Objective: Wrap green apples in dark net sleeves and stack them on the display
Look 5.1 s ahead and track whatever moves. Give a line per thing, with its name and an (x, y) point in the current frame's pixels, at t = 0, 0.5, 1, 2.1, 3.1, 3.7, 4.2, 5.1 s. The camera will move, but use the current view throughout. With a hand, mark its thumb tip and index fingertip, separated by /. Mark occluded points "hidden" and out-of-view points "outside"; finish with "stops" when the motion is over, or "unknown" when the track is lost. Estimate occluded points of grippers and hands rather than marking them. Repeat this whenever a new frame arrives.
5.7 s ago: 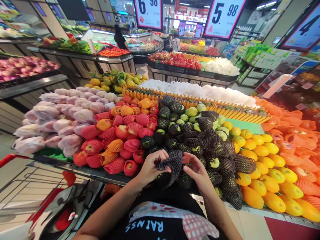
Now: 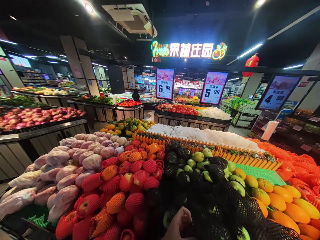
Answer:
green apple: hidden hidden hidden hidden (223, 228) (220, 231) (235, 225) (237, 224)
left hand: outside/(187, 222) outside/(206, 235) (185, 202)/(180, 176) (195, 172)/(193, 168) outside/(220, 218) outside/(222, 215) outside/(239, 214) (220, 229)/(233, 225)

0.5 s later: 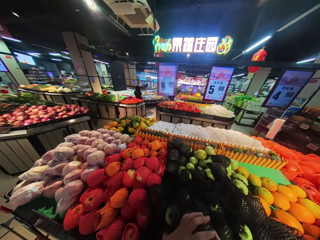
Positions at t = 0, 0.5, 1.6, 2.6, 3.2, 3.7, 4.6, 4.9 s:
green apple: hidden hidden hidden (225, 226) (223, 228) (237, 223) (240, 222) (240, 222)
left hand: outside/(208, 232) (187, 199)/(182, 173) (197, 169)/(195, 165) outside/(223, 216) (223, 239)/(225, 213) outside/(241, 213) (223, 227)/(235, 223) outside

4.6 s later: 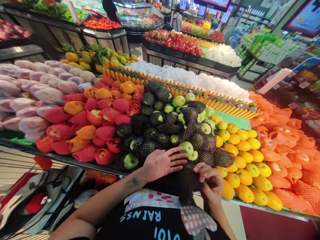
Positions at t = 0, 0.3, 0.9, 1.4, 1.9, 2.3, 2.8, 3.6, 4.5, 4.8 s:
green apple: (186, 149) (186, 149) (186, 149) (186, 149) (186, 149) (187, 150) (186, 154) (181, 166) (181, 169) (183, 164)
dark net sleeve: (188, 181) (183, 180) (180, 171) (188, 176) (187, 168) (187, 150) (188, 157) (186, 169) (182, 167) (185, 165)
left hand: (167, 151)/(183, 149) (182, 175)/(186, 169) (182, 172)/(183, 164) (177, 180)/(185, 176) (180, 168)/(185, 166) (178, 145)/(182, 143) (180, 150)/(182, 145) (179, 165)/(180, 155) (181, 176)/(178, 153) (184, 169)/(180, 154)
right hand: (201, 177)/(202, 177) (187, 171)/(186, 166) (178, 181)/(182, 160) (188, 175)/(194, 168) (204, 165)/(194, 159) (195, 147)/(198, 145) (198, 154)/(196, 150) (196, 169)/(195, 159) (204, 167)/(187, 156) (186, 171)/(191, 156)

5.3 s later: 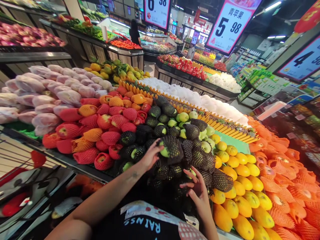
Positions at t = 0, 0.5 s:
green apple: (169, 149) (149, 121)
dark net sleeve: (171, 149) (148, 123)
left hand: (164, 146)/(163, 141) (151, 118)/(144, 120)
right hand: (190, 189)/(193, 169) (193, 181)/(195, 167)

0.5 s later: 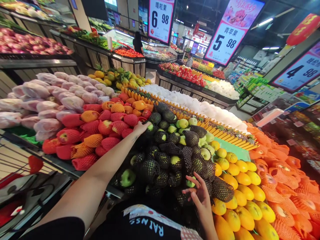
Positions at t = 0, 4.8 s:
left hand: (151, 124)/(144, 126) (181, 182)/(190, 172)
right hand: (192, 190)/(195, 175) (215, 195)/(202, 184)

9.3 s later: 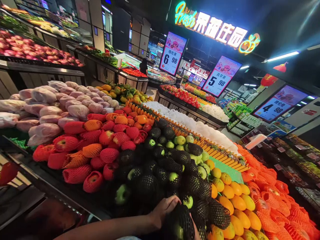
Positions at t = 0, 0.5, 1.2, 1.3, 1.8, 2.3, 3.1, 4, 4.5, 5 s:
green apple: (179, 225) (181, 210) (145, 151) (146, 150) hidden hidden hidden hidden hidden hidden
dark net sleeve: (179, 223) (181, 213) (145, 151) (147, 150) (147, 148) hidden hidden hidden hidden hidden
green apple in dark net: (182, 157) (182, 157) (182, 157) (182, 157) (184, 159) (160, 151) (165, 158) stops
green apple in dark net: hidden hidden hidden hidden hidden (176, 150) (175, 153) (183, 192) (181, 195) (182, 196)
green apple: hidden hidden hidden hidden hidden hidden hidden (178, 158) (177, 160) (183, 148)
left hand: (179, 197)/(181, 209) (182, 239)/(183, 192) (149, 154)/(141, 147) (149, 153)/(141, 149) (179, 162)/(191, 156) (156, 155)/(166, 148) (178, 160)/(173, 152) (183, 206)/(186, 187) (182, 177)/(181, 164) (186, 154)/(183, 146)

